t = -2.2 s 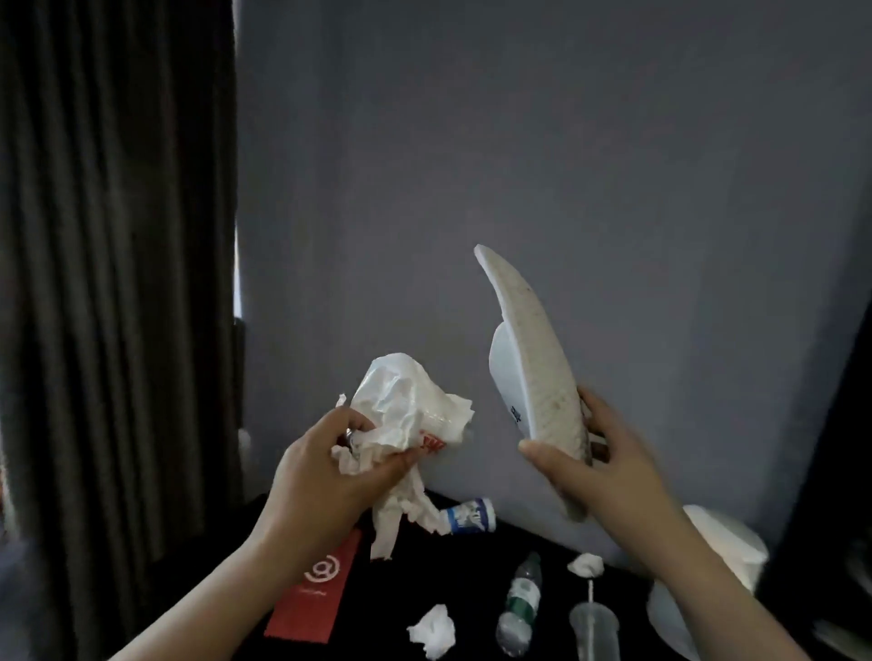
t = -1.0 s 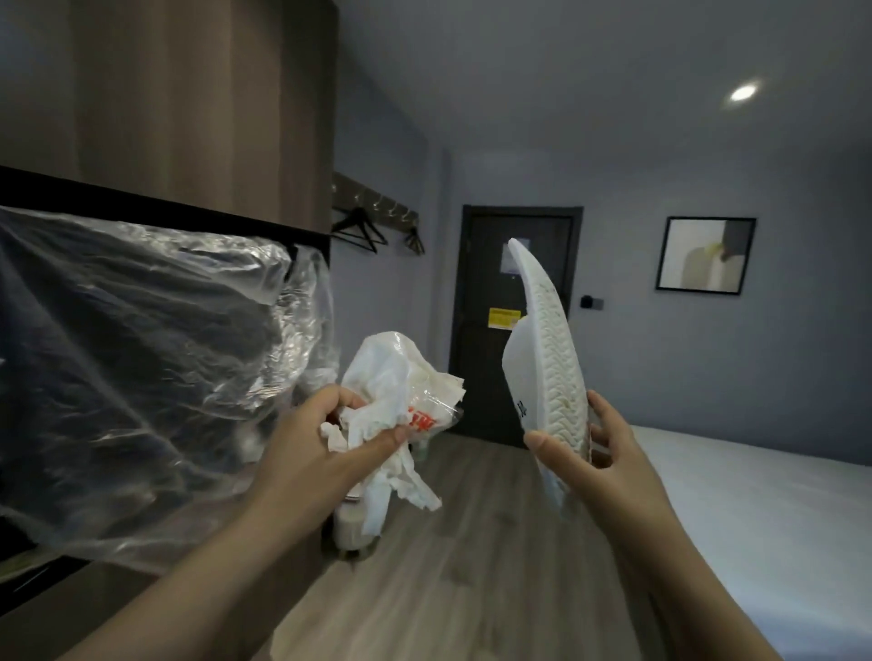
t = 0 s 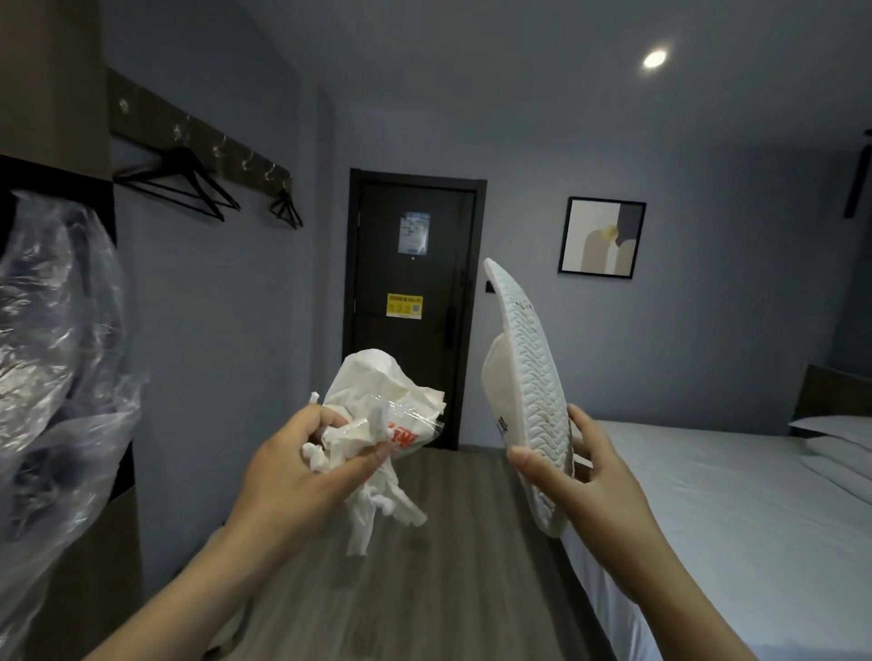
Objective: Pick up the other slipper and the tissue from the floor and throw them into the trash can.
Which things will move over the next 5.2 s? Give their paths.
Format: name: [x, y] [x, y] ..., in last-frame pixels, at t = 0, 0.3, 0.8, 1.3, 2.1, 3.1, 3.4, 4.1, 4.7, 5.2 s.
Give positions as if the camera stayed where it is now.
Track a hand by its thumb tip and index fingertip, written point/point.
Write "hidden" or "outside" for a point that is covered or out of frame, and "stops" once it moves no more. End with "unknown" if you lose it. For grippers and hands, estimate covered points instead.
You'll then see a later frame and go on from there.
white slipper: [527, 393] [477, 359] [450, 321] [391, 311] [364, 318] [319, 330] [318, 330] [296, 366] [281, 410] [279, 411]
wad of white tissue and red-printed wrapper: [377, 420] [387, 382] [395, 345] [352, 330] [329, 339] [293, 353] [295, 354] [284, 383] [277, 425] [278, 430]
left hand: [382, 450]/[355, 435] [392, 401]/[373, 394] [398, 357]/[384, 352] [354, 338]/[344, 340] [330, 347]/[319, 350] [292, 366]/[285, 368] [291, 367]/[286, 370] [289, 396]/[282, 407] [283, 440]/[278, 446] [284, 444]/[276, 452]
right hand: [525, 459]/[563, 383] [481, 397]/[513, 362] [453, 351]/[470, 336] [397, 333]/[412, 325] [367, 338]/[372, 336] [323, 355]/[329, 356] [320, 353]/[324, 358] [301, 391]/[304, 397] [285, 436]/[290, 438] [298, 439]/[297, 440]

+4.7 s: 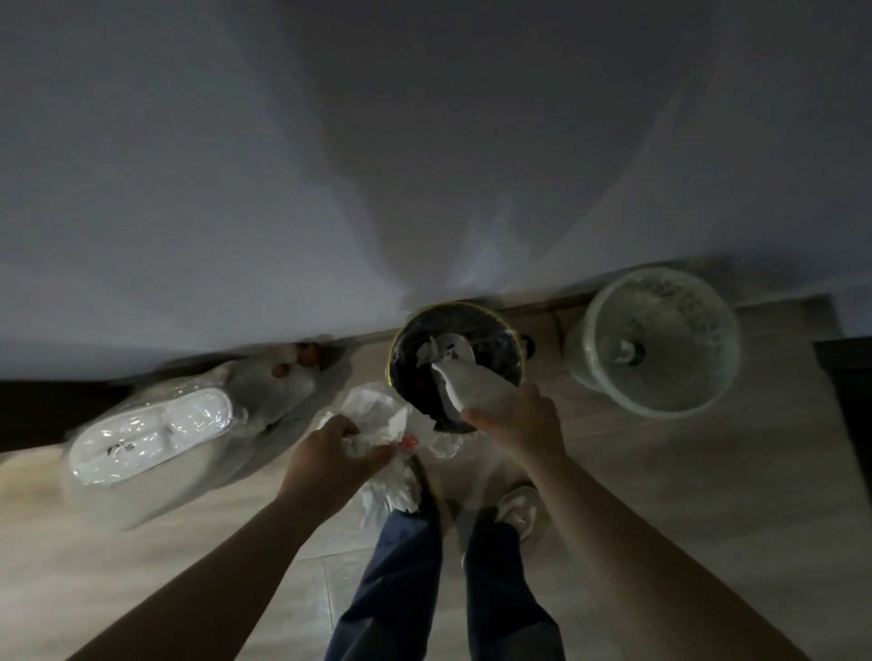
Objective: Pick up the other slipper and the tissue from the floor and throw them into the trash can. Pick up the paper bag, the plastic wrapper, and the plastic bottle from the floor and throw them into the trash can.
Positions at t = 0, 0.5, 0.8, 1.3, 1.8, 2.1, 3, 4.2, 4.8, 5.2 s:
wad of white tissue and red-printed wrapper: [375, 433] [392, 425] [436, 395] [471, 373] [471, 373] [471, 373] hidden hidden hidden hidden
left hand: [396, 448]/[362, 444] [409, 443]/[376, 429] [448, 414]/[419, 391] [461, 394]/[443, 372] [439, 414]/[431, 377] [394, 434]/[389, 350] unknown
right hand: [464, 411]/[515, 394] [495, 447]/[513, 429] [532, 453]/[543, 435] [541, 453]/[552, 434] [547, 448]/[558, 422] [569, 430]/[561, 360] unknown

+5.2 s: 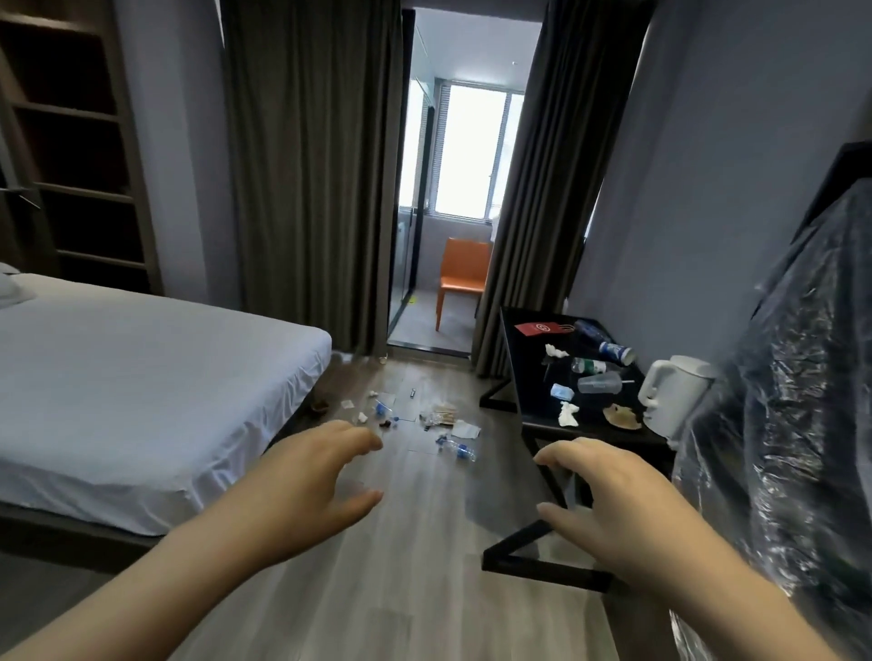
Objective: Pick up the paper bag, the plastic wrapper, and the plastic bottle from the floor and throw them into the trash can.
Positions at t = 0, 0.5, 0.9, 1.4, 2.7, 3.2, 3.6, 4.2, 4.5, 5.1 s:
left hand: [388, 487]/[394, 440] [421, 365]/[424, 345] [433, 335]/[432, 323] [418, 305]/[420, 298] [443, 298]/[444, 298] [439, 318]/[440, 319] [442, 361]/[441, 362] [439, 417]/[438, 414] stops
right hand: [531, 507]/[526, 461] [497, 377]/[494, 359] [489, 337]/[487, 325] [463, 308]/[465, 300] [472, 308]/[474, 307] [467, 323]/[470, 324] [464, 365]/[466, 366] [456, 422]/[456, 418] [458, 424]/[460, 422] [462, 430]/[469, 427]

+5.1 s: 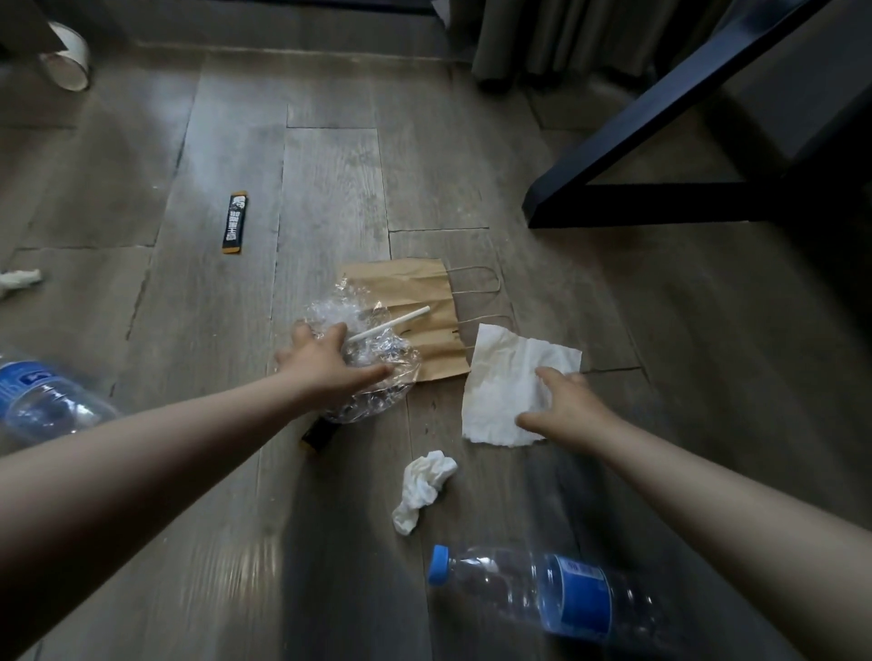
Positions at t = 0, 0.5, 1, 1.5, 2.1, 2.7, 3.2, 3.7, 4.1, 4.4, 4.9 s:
clear plastic wrapper with white straw: [362, 352] [369, 360] [355, 383] [349, 392] [353, 422] [383, 367] [405, 381] [408, 379] [396, 391] stops
flat white tissue sheet: [515, 384] [487, 376] [478, 371] [473, 386] [483, 400] [476, 408] [478, 407] [490, 397] [423, 362] stops
left hand: [392, 366]/[344, 330] [408, 353]/[350, 340] [364, 419]/[342, 360] [343, 441]/[338, 373] [332, 464]/[345, 410] [388, 391]/[362, 354] [411, 385]/[338, 338] [408, 390]/[349, 337] [363, 334]/[338, 347] [366, 333]/[336, 347] [361, 344]/[332, 352]
right hand: [517, 415]/[537, 366] [482, 400]/[496, 351] [452, 386]/[458, 345] [448, 405]/[460, 355] [459, 424]/[459, 378] [452, 441]/[461, 389] [487, 400]/[489, 372] [513, 392]/[510, 378] [438, 369]/[449, 334] [437, 473]/[444, 459] [435, 481]/[451, 478]

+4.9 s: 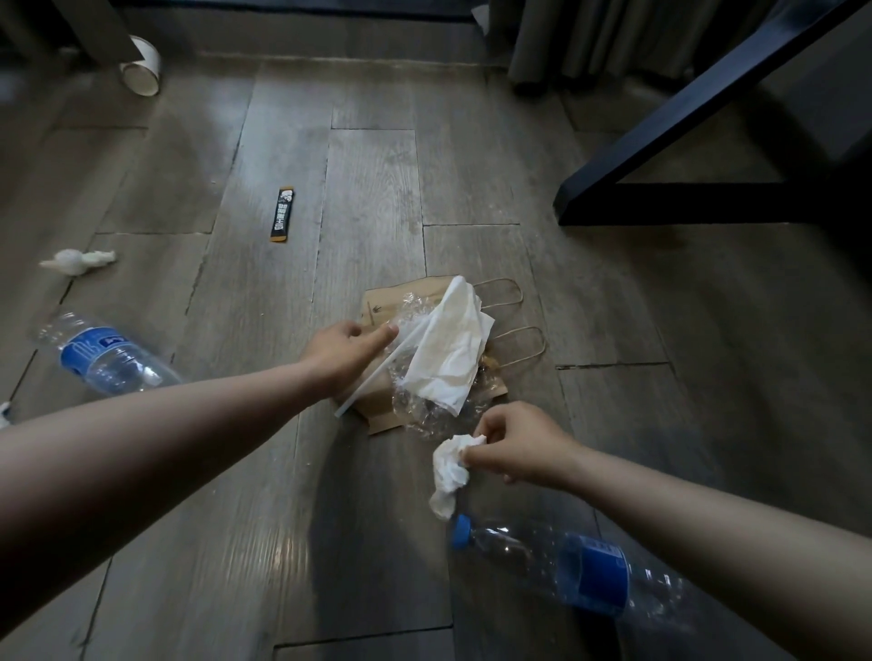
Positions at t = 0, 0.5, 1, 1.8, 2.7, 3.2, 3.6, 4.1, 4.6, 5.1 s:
brown paper bag: [421, 353] [421, 353] [421, 353] [421, 353] [421, 353] [420, 354] [414, 364] [425, 374] [435, 375] [439, 374]
clear plastic wrapper with white straw: [429, 375] [429, 378] [428, 378] [431, 384] [437, 391] [433, 393] [437, 403] [460, 402] [464, 399] [473, 402]
flat white tissue sheet: [448, 346] [448, 346] [448, 346] [451, 338] [455, 352] [445, 360] [445, 368] [461, 364] stops
small crumpled white tissue: [452, 472] [463, 352] [450, 365] [448, 355] [458, 357] [447, 372] [442, 372] [453, 369] stops
left hand: [396, 324]/[367, 333] [392, 314]/[352, 315] [418, 338]/[363, 316] [467, 409]/[440, 303] [482, 384]/[450, 301] [451, 357]/[424, 266] [442, 365]/[412, 290] [440, 367]/[409, 323] [438, 328]/[411, 312] [461, 395]/[405, 297]
right hand: [461, 453]/[476, 452] [474, 339]/[487, 350] [516, 385]/[512, 382] [542, 412]/[539, 403] [538, 419]/[537, 407] [489, 408]/[501, 402] [484, 401]/[494, 394] [496, 379]/[510, 366] [496, 357]/[503, 366] [492, 347]/[506, 369]

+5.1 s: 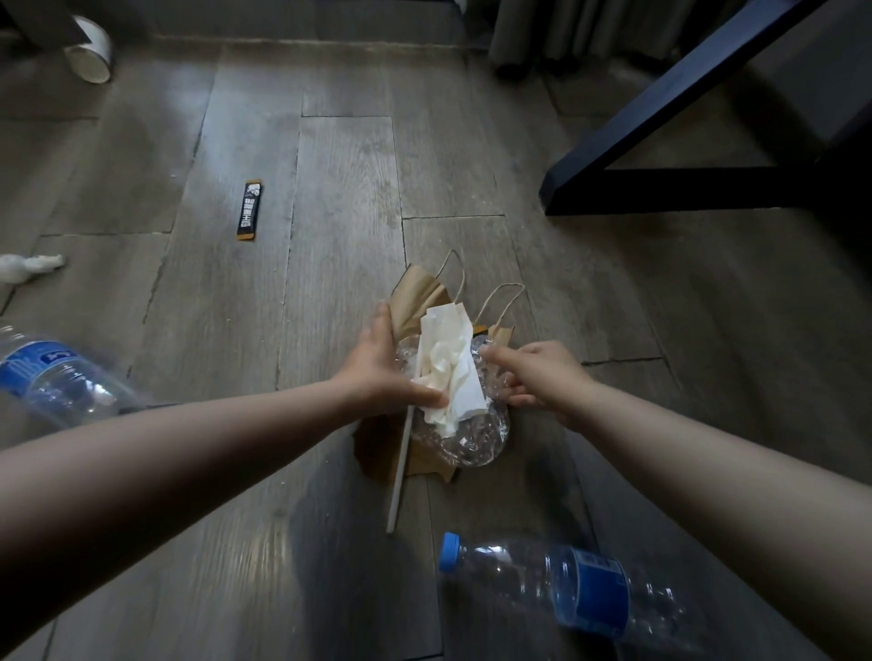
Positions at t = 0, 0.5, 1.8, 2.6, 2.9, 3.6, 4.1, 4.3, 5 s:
brown paper bag: [422, 379] [427, 378] [416, 387] [407, 487] [411, 473] [423, 395] [392, 391] hidden hidden
clear plastic wrapper with white straw: [459, 409] [449, 389] [416, 393] [406, 484] [410, 472] [427, 385] [400, 355] hidden hidden
flat white tissue sheet: [450, 364] [439, 344] [404, 347] [397, 433] [401, 417] [401, 343] [323, 254] hidden hidden
small crumpled white tissue: [439, 371] [430, 355] hidden hidden hidden hidden hidden hidden hidden
clear plastic bottle with blue label and cap: [567, 587] [567, 587] [567, 587] [564, 580] [606, 520] [587, 414] [777, 432] hidden hidden
left hand: [445, 402]/[383, 297] [429, 365]/[420, 311] [432, 407]/[404, 347] [416, 513]/[389, 429] [424, 500]/[395, 413] [453, 389]/[415, 357] [469, 357]/[404, 296] unknown
right hand: [478, 350]/[493, 372] [477, 337]/[486, 345] [505, 426]/[513, 392] [569, 624]/[558, 527] [585, 551]/[609, 503] [568, 416]/[586, 406] [807, 400]/[767, 443] unknown

